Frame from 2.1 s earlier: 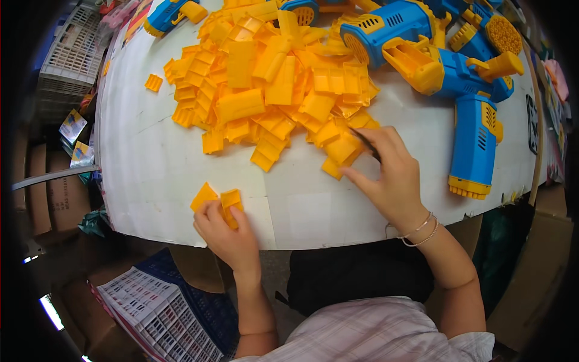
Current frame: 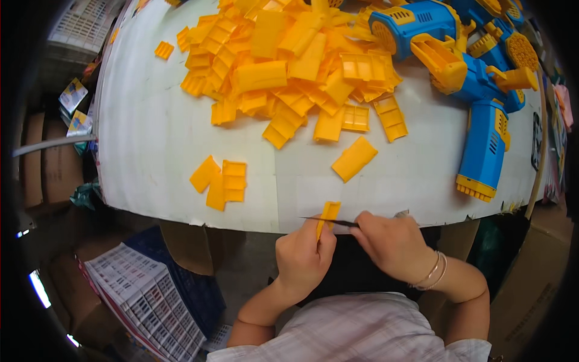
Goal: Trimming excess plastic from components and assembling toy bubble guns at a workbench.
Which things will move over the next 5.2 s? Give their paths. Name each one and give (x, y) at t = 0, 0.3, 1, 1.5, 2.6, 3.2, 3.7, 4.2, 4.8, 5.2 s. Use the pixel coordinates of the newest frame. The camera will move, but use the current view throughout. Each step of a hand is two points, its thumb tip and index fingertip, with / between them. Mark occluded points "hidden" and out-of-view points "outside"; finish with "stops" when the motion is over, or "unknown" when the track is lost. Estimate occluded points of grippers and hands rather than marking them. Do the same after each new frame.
black utility knife: (337, 222) (344, 211) (348, 212) (362, 176) (337, 238) (351, 197) (350, 185) (356, 171) (338, 181) (321, 222)
yellow plastic cover: (327, 218) (325, 217) (321, 216) (318, 212) (328, 228) (317, 223) (311, 217) (316, 225) (305, 219) (325, 217)
left hand: (325, 225)/(325, 219) (325, 225)/(323, 219) (322, 220)/(318, 212) (316, 226)/(315, 216) (325, 240)/(321, 220) (316, 230)/(314, 218) (310, 222)/(311, 215) (317, 228)/(320, 216) (300, 224)/(304, 216) (324, 225)/(330, 212)
right hand: (362, 223)/(371, 220) (358, 226)/(369, 223) (362, 225)/(374, 222) (377, 195)/(385, 204) (361, 250)/(361, 242) (368, 215)/(374, 218) (357, 203)/(355, 202) (328, 210)/(323, 199) (365, 206)/(349, 200) (358, 240)/(352, 224)

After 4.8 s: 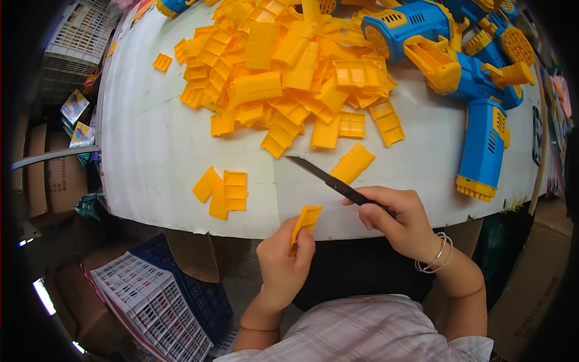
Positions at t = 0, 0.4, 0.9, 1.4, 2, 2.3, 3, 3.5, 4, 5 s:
black utility knife: (337, 185) (322, 225) (350, 188) (329, 201) (332, 194) (333, 222) (341, 218) (328, 231) (322, 227) (341, 193)
yellow plastic cover: (306, 224) (326, 220) (323, 225) (321, 222) (305, 222) (310, 220) (303, 229) (303, 228) (306, 228) (309, 223)
left hand: (301, 228)/(305, 220) (325, 229)/(331, 216) (323, 229)/(323, 223) (320, 226)/(321, 224) (311, 217)/(311, 212) (308, 215)/(316, 215) (298, 226)/(311, 231) (299, 223)/(307, 232) (300, 219)/(309, 231) (304, 220)/(313, 231)
right hand: (364, 209)/(349, 203) (358, 242)/(352, 227) (378, 215)/(373, 199) (366, 227)/(360, 210) (336, 229)/(335, 220) (355, 232)/(355, 221) (357, 230)/(363, 224) (349, 244)/(358, 234) (349, 235)/(356, 229) (358, 217)/(369, 208)

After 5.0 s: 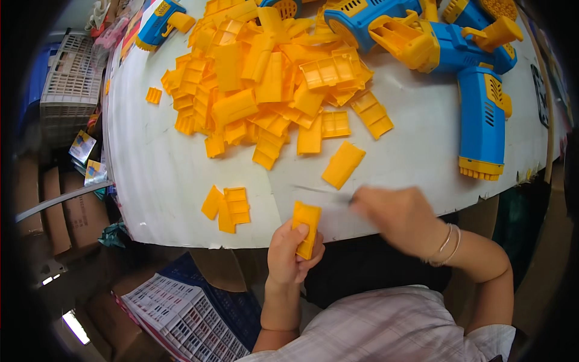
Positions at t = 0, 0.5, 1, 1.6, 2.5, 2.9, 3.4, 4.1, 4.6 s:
black utility knife: (335, 195) (345, 169) (377, 139) (386, 154) (347, 220) (358, 226) (337, 238) (324, 230) (325, 230)
yellow plastic cover: (305, 229) (314, 238) (297, 235) (246, 203) stops
yellow plastic cover: (343, 165) (343, 165) (343, 165) (346, 164) (335, 215) (329, 225) (330, 231) (323, 229) (316, 228)
left hand: (300, 227)/(312, 236) (312, 235)/(323, 230) (294, 232)/(306, 234) (347, 178)/(326, 162) (334, 221)/(343, 216) (335, 230)/(333, 234) (331, 239)/(329, 236) (327, 237)/(324, 232) (318, 233)/(315, 229)
right hand: (356, 216)/(366, 206) (332, 219)/(331, 211) (390, 167)/(394, 181) (396, 180)/(394, 171) (364, 235)/(366, 223) (365, 235)/(371, 228) (360, 252)/(367, 243) (348, 245)/(361, 239) (345, 239)/(361, 232)

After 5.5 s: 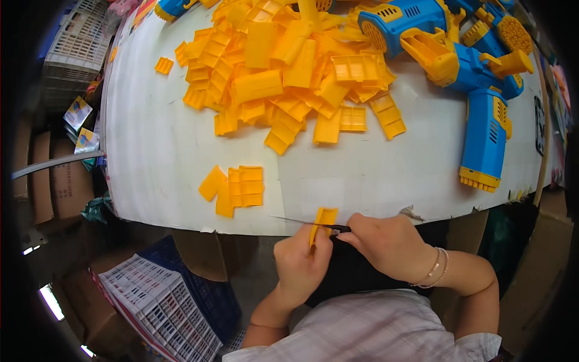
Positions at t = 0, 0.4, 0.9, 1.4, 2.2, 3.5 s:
black utility knife: (321, 225) (349, 176) (389, 177) (336, 218) (338, 210) (331, 207)
yellow plastic cover: (323, 224) (327, 233) (313, 226) (314, 217) (306, 220) (292, 217)
left hand: (319, 227)/(325, 230) (322, 236)/(329, 240) (314, 222)/(314, 217) (309, 212)/(323, 211) (301, 217)/(313, 226) (290, 208)/(304, 218)
right hand: (343, 240)/(359, 236) (371, 192)/(380, 192) (341, 221)/(341, 217) (347, 231)/(354, 224) (349, 219)/(361, 214) (347, 221)/(364, 217)

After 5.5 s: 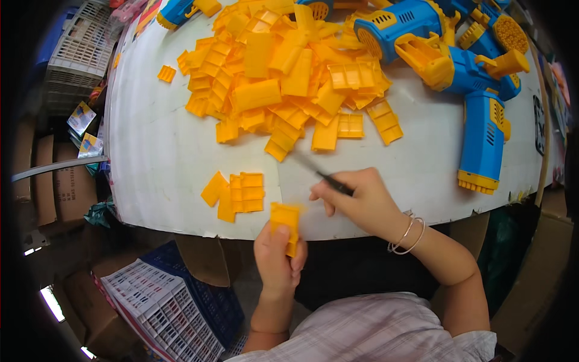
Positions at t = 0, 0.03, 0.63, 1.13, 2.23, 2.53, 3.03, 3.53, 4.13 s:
black utility knife: (326, 177) (312, 181) (414, 184) (476, 196) (535, 223) stops
yellow plastic cover: (285, 227) (276, 228) (281, 229) (360, 219) (357, 178) (380, 185) (458, 235) (462, 247) (481, 236)
blue and yellow bubble gun: (483, 141) (483, 141) (483, 141) (483, 141) (483, 129) (443, 134) (512, 127) (480, 141) (449, 195)
left hand: (280, 223)/(294, 226) (273, 224)/(287, 227) (285, 217)/(284, 211) (334, 202)/(343, 182) (331, 168)/(338, 159) (330, 164)/(343, 149) (409, 218)/(406, 188) (414, 227)/(412, 206) (427, 209)/(407, 168)
right hand: (316, 196)/(322, 200) (313, 196)/(323, 201) (411, 174)/(400, 177) (430, 187)/(434, 157) (470, 156)/(489, 131) (462, 146)/(466, 121) (479, 177)/(470, 161) (466, 195)/(438, 176) (461, 251)/(458, 221)

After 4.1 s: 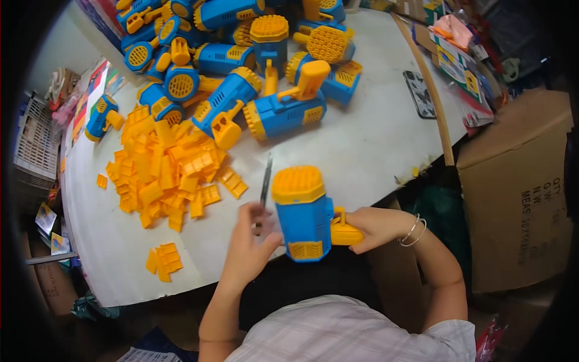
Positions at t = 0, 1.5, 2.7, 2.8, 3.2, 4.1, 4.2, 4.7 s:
yellow plastic cover: (172, 257) (172, 257) (234, 268) (254, 265) (266, 255) (282, 238) (285, 235) (295, 222)
yellow plastic cover: (346, 235) (123, 242) (116, 236) stops
blue and yellow bubble gun: (303, 215) (117, 271) (116, 264) stops
blue and yellow bubble gun: (285, 113) (285, 113) (263, 185) (262, 191) (268, 200) (271, 225) (270, 226) (265, 234)
left hand: (282, 233)/(262, 209) (104, 276)/(111, 270) (244, 272)/(228, 253) (263, 269)/(251, 251) (264, 262)/(261, 254) (278, 236)/(241, 212) (277, 237)/(237, 215) (277, 251)/(230, 229)
right hand: (352, 252)/(339, 229) (326, 79)/(302, 58) (270, 226)/(262, 230) (268, 231)/(264, 228) (265, 259)/(266, 230) (298, 208)/(309, 215) (294, 202)/(307, 212) (310, 207)/(310, 207)

